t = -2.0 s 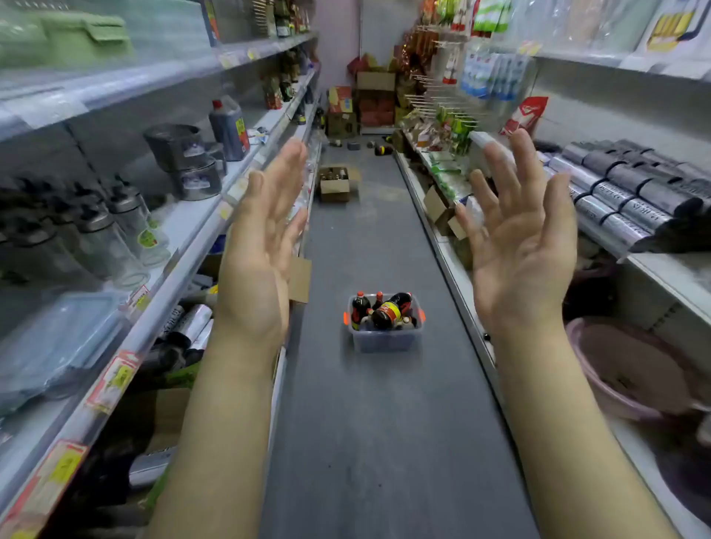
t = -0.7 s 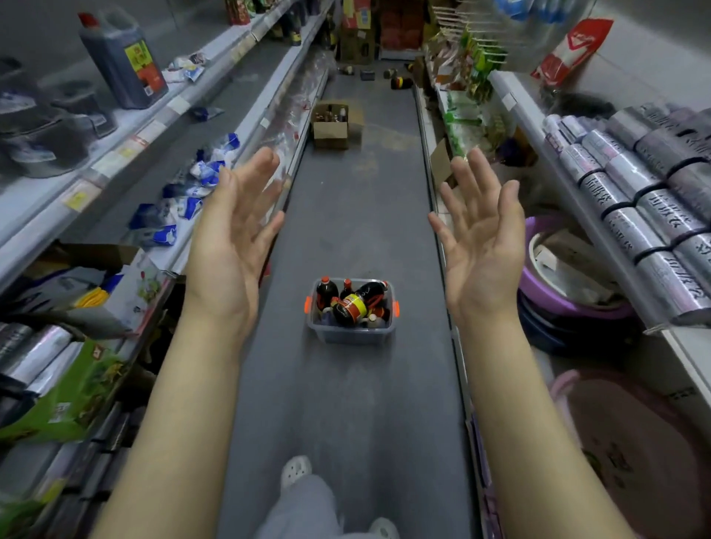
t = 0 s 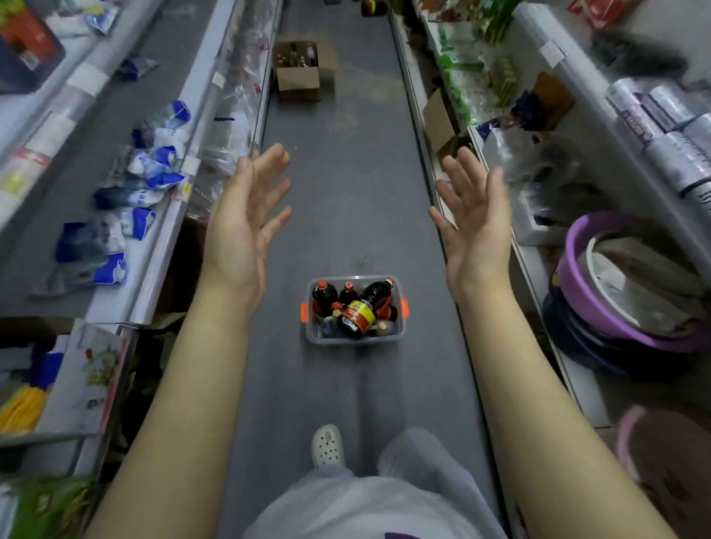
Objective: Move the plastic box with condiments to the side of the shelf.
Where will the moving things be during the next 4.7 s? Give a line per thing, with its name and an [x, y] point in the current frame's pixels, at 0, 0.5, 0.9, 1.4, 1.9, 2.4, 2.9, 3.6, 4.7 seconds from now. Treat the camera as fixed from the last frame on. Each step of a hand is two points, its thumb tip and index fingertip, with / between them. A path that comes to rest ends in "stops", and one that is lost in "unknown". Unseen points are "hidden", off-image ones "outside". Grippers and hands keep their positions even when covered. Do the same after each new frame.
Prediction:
clear plastic box with orange handles: [354, 312] [354, 312] [354, 312] [354, 312] [354, 312] [355, 315] [354, 314] [355, 315] [354, 286]
large soy sauce bottle with red handle: [363, 310] [363, 310] [363, 310] [363, 310] [363, 310] [365, 313] [365, 311] [365, 311] [373, 266]
small soy sauce bottle with red cap: hidden hidden hidden [346, 287] [346, 287] [347, 297] [347, 295] [348, 296] [331, 236]
left hand: [246, 164]/[284, 149] [294, 161]/[314, 159] [317, 193]/[330, 196] [307, 244]/[317, 250] [307, 289]/[311, 292] [302, 299]/[307, 305] [303, 300]/[309, 302] [300, 294]/[303, 311] [251, 236]/[250, 269]
right hand: [493, 172]/[458, 152] [453, 177]/[432, 177] [437, 199]/[423, 207] [408, 242]/[397, 251] [401, 281]/[396, 287] [402, 288]/[400, 299] [399, 285]/[396, 301] [399, 285]/[398, 298] [422, 216]/[429, 250]

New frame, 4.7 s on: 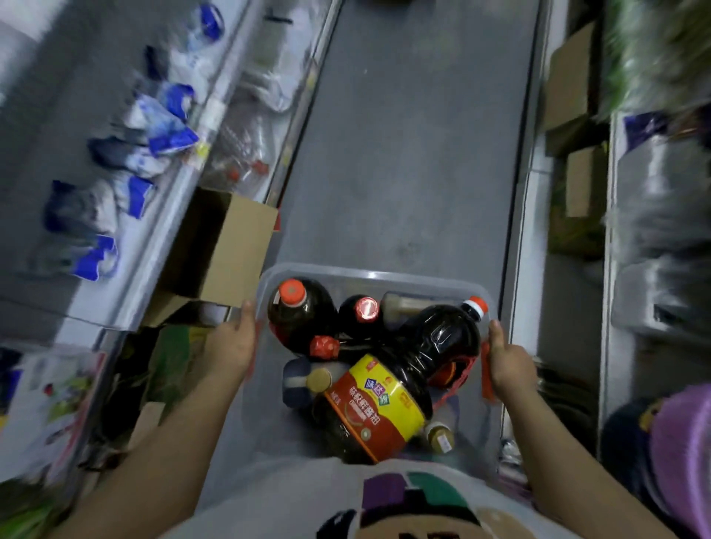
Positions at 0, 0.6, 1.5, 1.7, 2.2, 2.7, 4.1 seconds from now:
clear plastic box with orange handles: [372, 367] [375, 300] [421, 67] [422, 21] outside outside outside
large soy sauce bottle with red handle: [400, 379] [401, 314] [443, 80] [444, 38] outside outside outside
small soy sauce bottle with red cap: [349, 350] [352, 280] [407, 30] outside outside outside outside
left hand: [247, 298]/[244, 326] [274, 229]/[273, 260] [326, 10]/[320, 55] outside/[328, 9] outside outside outside
right hand: [494, 320]/[487, 359] [512, 275]/[500, 320] [535, 25]/[520, 79] outside/[523, 39] outside outside outside

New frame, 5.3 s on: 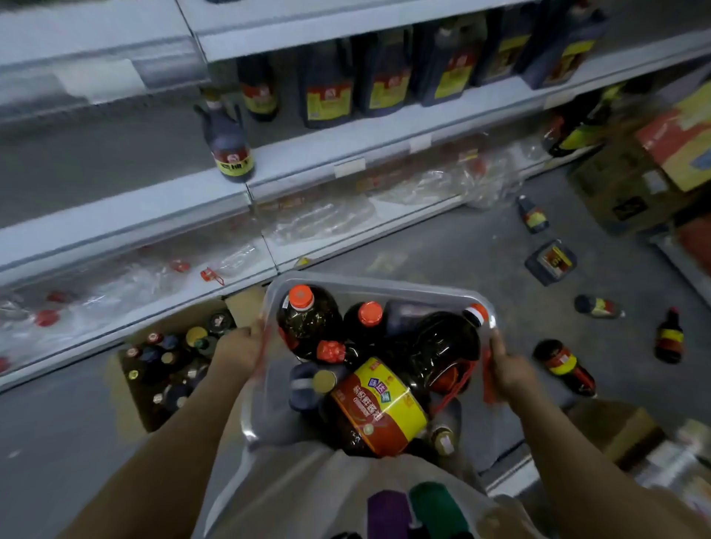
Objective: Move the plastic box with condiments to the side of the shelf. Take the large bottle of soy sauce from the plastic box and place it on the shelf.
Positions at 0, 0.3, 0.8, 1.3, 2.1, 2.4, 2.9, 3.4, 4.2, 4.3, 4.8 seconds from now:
clear plastic box with orange handles: [375, 367] [369, 317] [362, 293] [343, 289] [335, 297] [339, 280] stops
large soy sauce bottle with red handle: [402, 382] [397, 320] [381, 284] [359, 286] [352, 294] [351, 294] [352, 286] [350, 290] [358, 210] [361, 194] [360, 78]
small soy sauce bottle with red cap: [352, 355] [356, 268] [357, 253] [342, 265] [329, 279] stops
left hand: [253, 324]/[254, 327] [258, 281]/[263, 311] [288, 284]/[295, 310] [290, 283]/[299, 301] [282, 300]/[281, 313] [299, 301]/[285, 306] [345, 282]/[334, 288] [354, 281]/[342, 283] [380, 214]/[356, 218] [384, 198]/[360, 203] [388, 117]/[352, 90]
right hand: [494, 329]/[485, 373] [459, 245]/[460, 286] [404, 232]/[413, 254] [382, 244]/[386, 262] [369, 250]/[376, 269] [374, 257]/[382, 255] [359, 271]/[358, 272] [360, 270]/[363, 271] [371, 167]/[376, 176] [374, 138]/[375, 150] outside

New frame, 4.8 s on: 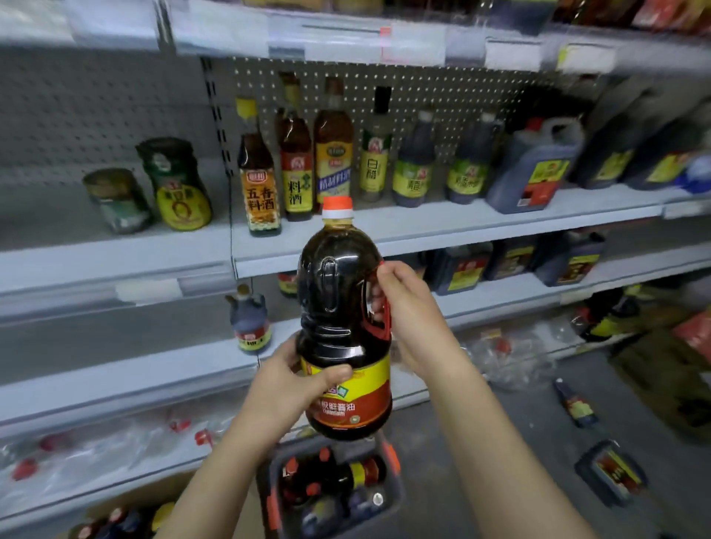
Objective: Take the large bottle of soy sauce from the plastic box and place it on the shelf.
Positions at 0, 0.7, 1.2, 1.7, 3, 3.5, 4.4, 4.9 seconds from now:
large soy sauce bottle with red handle: [343, 325] [558, 240] [633, 202] [644, 179] outside outside outside outside
left hand: [356, 377]/[334, 336] [557, 295]/[537, 253] [631, 257]/[607, 214] [644, 226]/[615, 187] outside outside outside outside
right hand: [379, 267]/[368, 280] [609, 183]/[589, 187] [685, 160]/[710, 163] [707, 144]/outside outside outside outside outside

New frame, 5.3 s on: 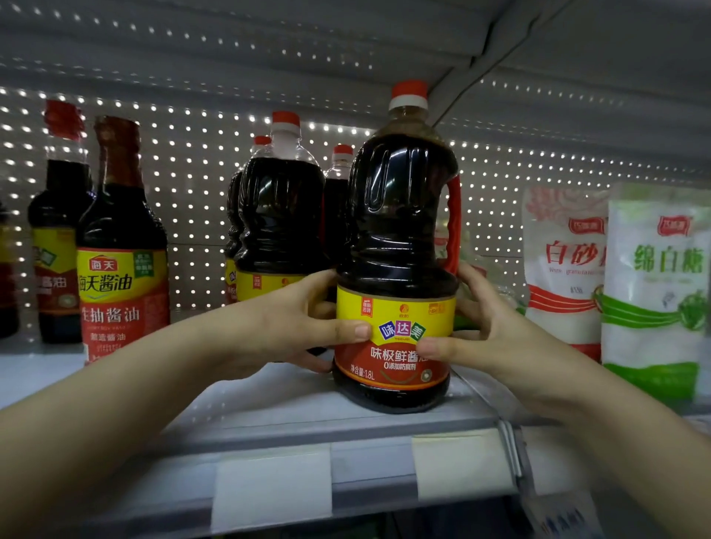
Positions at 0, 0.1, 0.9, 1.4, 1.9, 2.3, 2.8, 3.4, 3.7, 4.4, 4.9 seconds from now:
large soy sauce bottle with red handle: [399, 253] [403, 255] [424, 254] [433, 255] [344, 277] hidden hidden hidden hidden hidden hidden
left hand: [368, 333]/[373, 283] [374, 334]/[374, 283] [394, 336]/[392, 296] [377, 316]/[364, 289] outside unknown
right hand: [421, 358]/[431, 248] [427, 357]/[429, 248] [447, 352]/[438, 253] [452, 336]/[506, 217] [147, 272]/[177, 181] unknown

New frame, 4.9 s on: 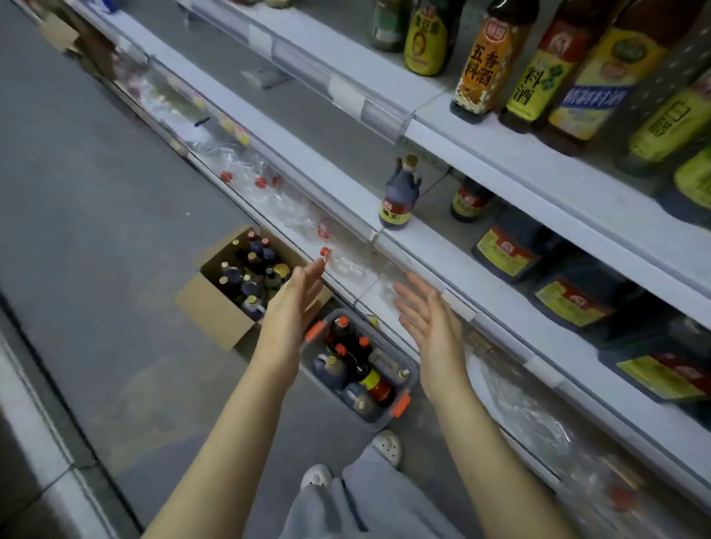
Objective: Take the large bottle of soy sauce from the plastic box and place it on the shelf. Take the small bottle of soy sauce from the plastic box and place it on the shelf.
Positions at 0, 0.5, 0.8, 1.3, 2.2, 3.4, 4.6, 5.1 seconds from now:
small soy sauce bottle with red cap: [368, 377] [368, 377] [368, 377] [368, 377] [368, 377] [368, 369] [375, 327] [396, 229]
left hand: [299, 266]/[327, 259] [341, 297]/[356, 298] [336, 308]/[350, 312] [316, 329]/[325, 336] [344, 341]/[342, 340] [357, 347]/[352, 346] [358, 354]/[367, 325] [373, 303]/[380, 248]
right hand: [427, 286]/[405, 273] [441, 306]/[428, 298] [437, 320]/[423, 313] [406, 351]/[395, 344] [385, 366]/[385, 361] [349, 360]/[357, 351] [362, 305]/[367, 299] [396, 172]/[394, 140]

